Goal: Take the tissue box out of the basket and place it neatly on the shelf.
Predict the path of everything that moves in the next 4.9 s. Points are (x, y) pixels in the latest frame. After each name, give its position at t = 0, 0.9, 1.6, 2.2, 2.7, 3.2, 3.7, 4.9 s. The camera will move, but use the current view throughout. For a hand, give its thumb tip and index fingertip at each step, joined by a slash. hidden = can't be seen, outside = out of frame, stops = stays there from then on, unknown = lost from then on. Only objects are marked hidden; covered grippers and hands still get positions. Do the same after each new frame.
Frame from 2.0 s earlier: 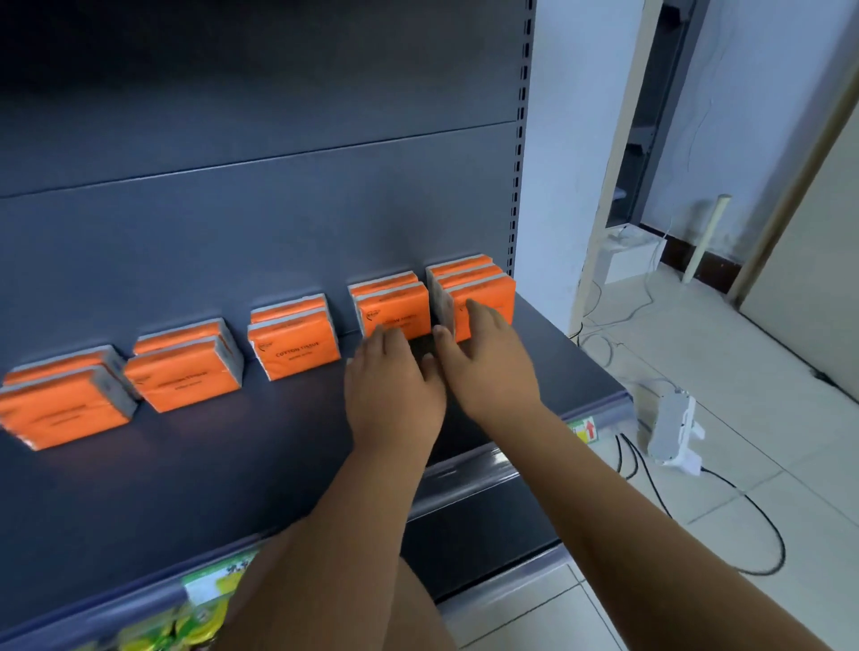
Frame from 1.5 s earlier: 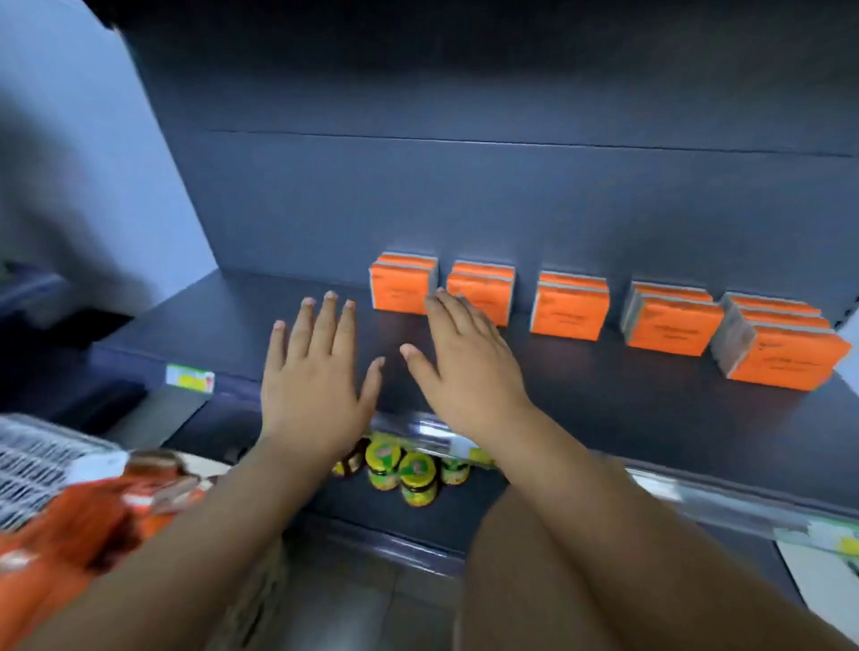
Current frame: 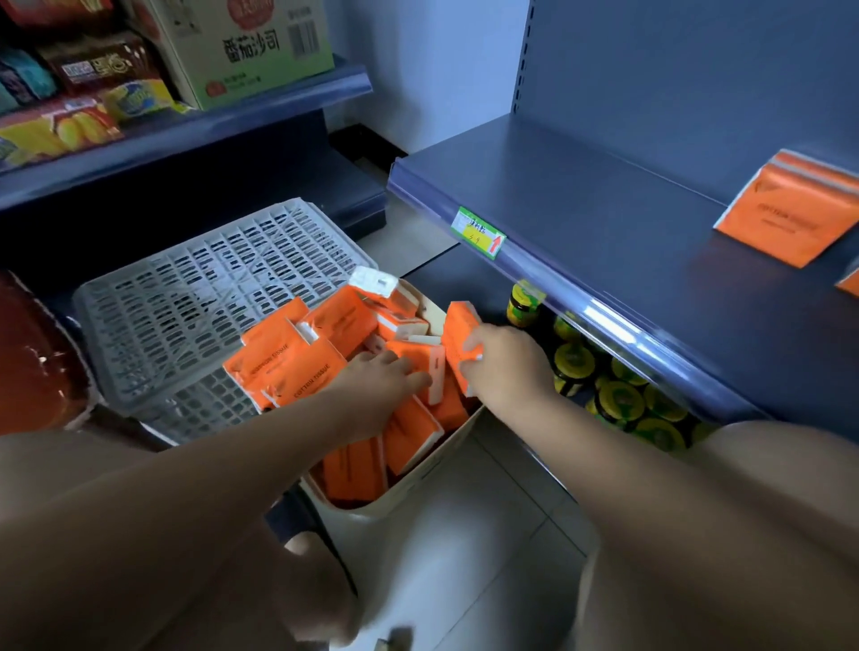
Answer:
orange tissue pack: (462, 344) (545, 285) outside outside outside outside outside outside
orange tissue pack: hidden (462, 336) outside outside outside outside outside outside
left hand: (388, 403)/(428, 375) (431, 330)/(442, 308) outside outside outside outside outside outside
right hand: (468, 358)/(468, 350) (562, 302)/(569, 269) outside outside outside outside outside outside

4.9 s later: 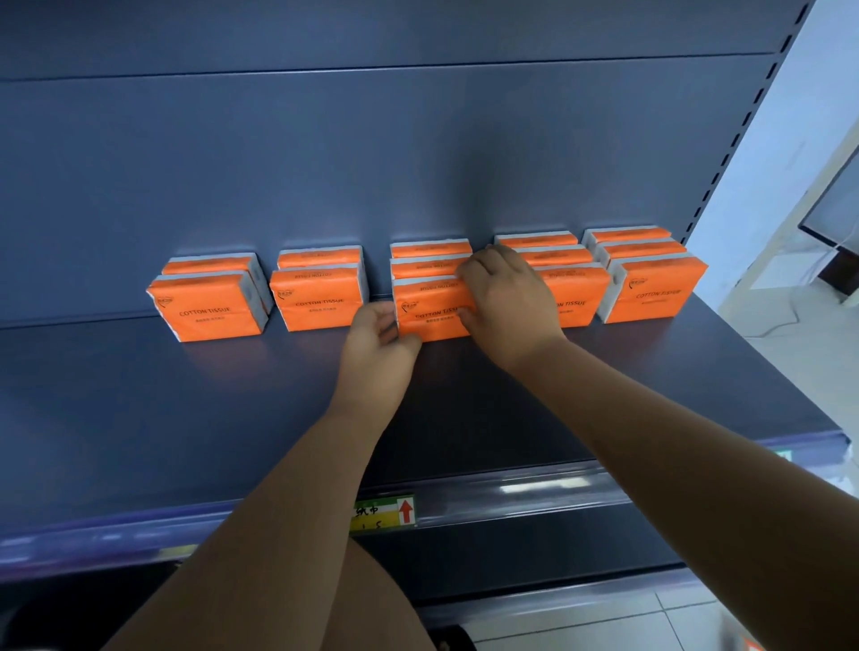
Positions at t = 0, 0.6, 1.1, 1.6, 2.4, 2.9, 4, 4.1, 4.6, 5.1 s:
orange tissue pack: (434, 309) (413, 315) stops
orange tissue pack: outside outside outside outside outside outside (276, 314) (292, 310) (310, 321) (301, 324)
orange tissue pack: hidden hidden hidden hidden outside outside outside outside (10, 486) (3, 495)
left hand: (416, 334)/(409, 306) (400, 337)/(390, 311) (158, 377)/(84, 334) outside outside outside outside (8, 490)/outside (26, 480)/outside (24, 486)/outside
right hand: (468, 313)/(469, 275) (423, 303)/(430, 256) (170, 352)/(206, 279) outside outside outside (331, 332)/(315, 299) (341, 331)/(329, 296) (358, 316)/(341, 282) (347, 320)/(326, 285)

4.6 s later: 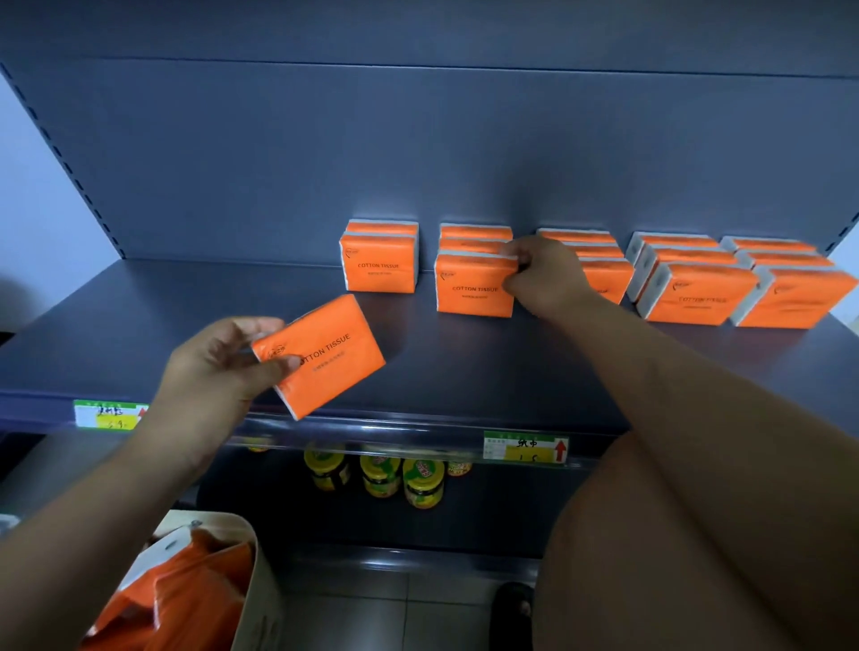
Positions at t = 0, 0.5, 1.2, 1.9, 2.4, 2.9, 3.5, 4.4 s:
orange tissue pack: (319, 356) (324, 358) (324, 356) (312, 343) (366, 272) (373, 275) (371, 278) (384, 268)
left hand: (293, 364)/(284, 328) (295, 367)/(286, 329) (293, 368)/(287, 329) (277, 347)/(267, 316) (338, 289)/(324, 264) (363, 279)/(349, 259) (356, 286)/(343, 262) outside
right hand: (520, 284)/(504, 254) (510, 286)/(492, 254) (353, 333)/(339, 287) (337, 320)/(327, 295) (397, 256)/(393, 237) (432, 259)/(414, 253) (419, 263)/(406, 251) outside/(20, 553)

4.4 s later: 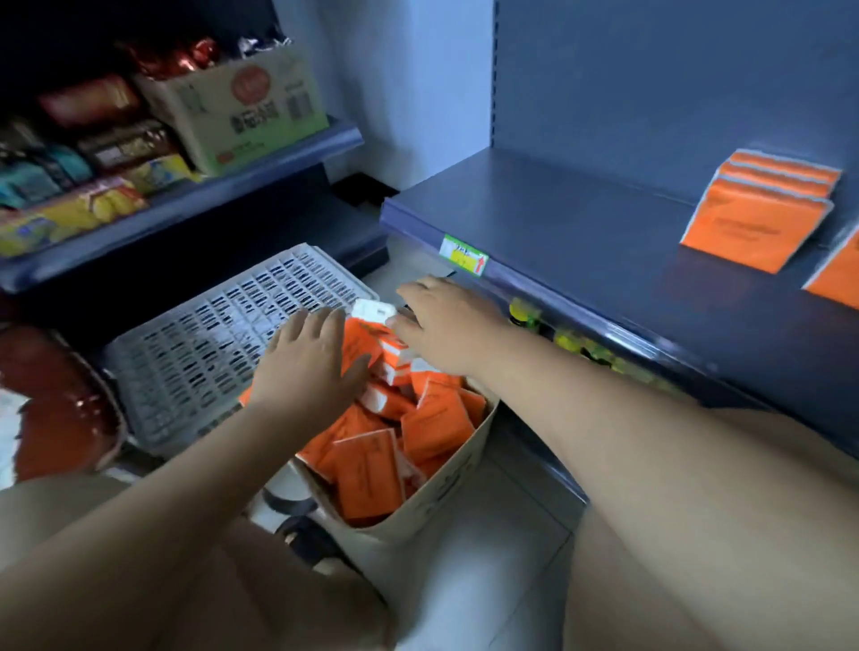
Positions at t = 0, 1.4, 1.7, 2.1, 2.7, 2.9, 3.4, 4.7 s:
orange tissue pack: hidden (408, 343) (479, 243) (703, 200) outside outside outside (808, 307)
orange tissue pack: hidden (334, 355) (396, 283) (672, 209) (804, 225) (762, 240) (750, 248) (728, 233)
left hand: (368, 354)/(340, 312) (336, 381)/(321, 377) (389, 291)/(383, 260) (674, 190)/(669, 141) (760, 216)/(816, 190) (727, 231)/(777, 208) (705, 232)/(758, 212) outside
right hand: (391, 318)/(410, 307) (391, 326)/(400, 320) (497, 246)/(509, 242) (841, 206)/(832, 185) outside outside outside outside

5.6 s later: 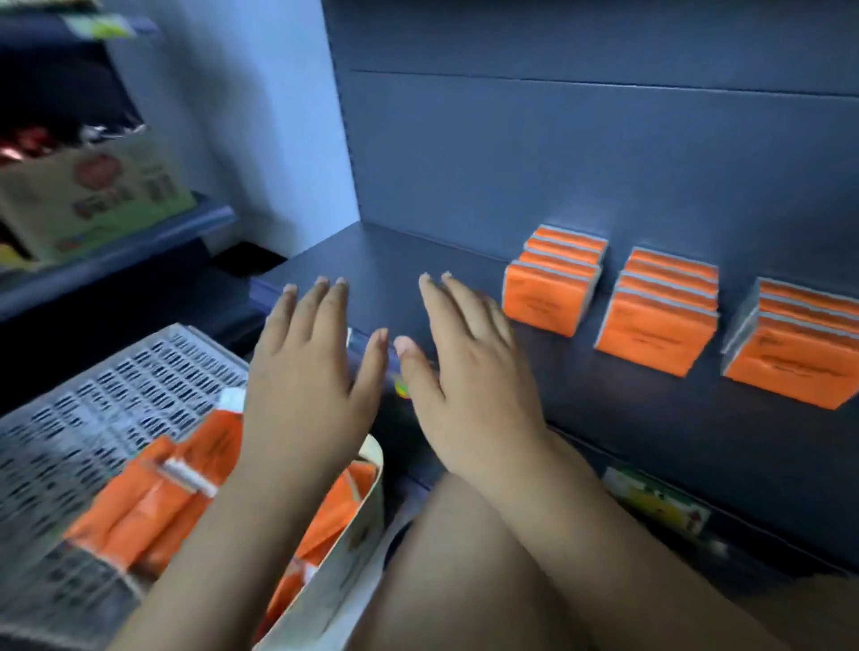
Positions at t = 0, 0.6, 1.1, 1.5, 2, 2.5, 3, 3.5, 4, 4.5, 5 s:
orange tissue pack: hidden hidden (297, 515) (303, 516) (287, 448) (563, 334) outside outside outside outside outside
orange tissue pack: hidden (132, 509) (132, 509) (138, 515) (210, 484) (441, 328) (746, 330) (823, 390) (830, 390) (822, 388) (819, 383)
left hand: (376, 334)/(334, 296) (204, 528)/(177, 520) (194, 552)/(180, 547) (212, 542)/(187, 548) (184, 491)/(164, 467) (416, 331)/(403, 296) (714, 330)/(714, 290) (777, 386)/(794, 351) (767, 370)/(794, 347) (755, 365)/(784, 340) outside
right hand: (409, 334)/(431, 279) (253, 519)/(271, 480) (300, 510)/(322, 468) (301, 499)/(341, 449) (292, 435)/(296, 408) (593, 339)/(607, 291) outside outside outside outside outside

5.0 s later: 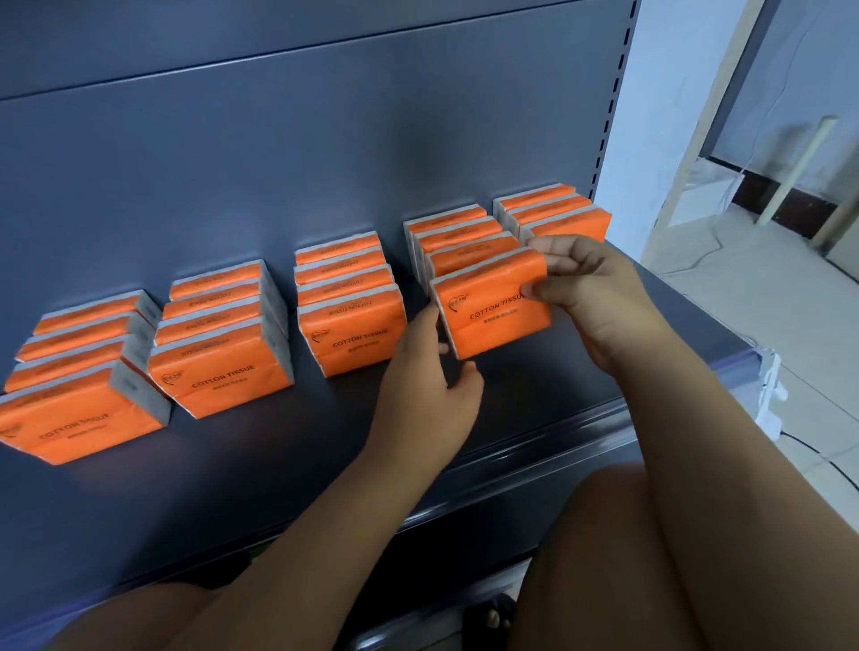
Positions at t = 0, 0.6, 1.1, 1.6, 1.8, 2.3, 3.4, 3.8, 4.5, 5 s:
orange tissue pack: (493, 303) (483, 297) (481, 295) (475, 301) (465, 312) (465, 312) hidden hidden hidden hidden
left hand: (473, 363)/(459, 298) (480, 369)/(448, 295) (465, 366)/(443, 293) (470, 363)/(443, 323) (433, 374)/(412, 349) (26, 484)/outside outside outside unknown
right hand: (532, 298)/(525, 256) (511, 291)/(514, 271) (506, 285)/(520, 257) (518, 275)/(525, 274) (484, 274)/(499, 261) (40, 466)/(93, 373) outside outside unknown

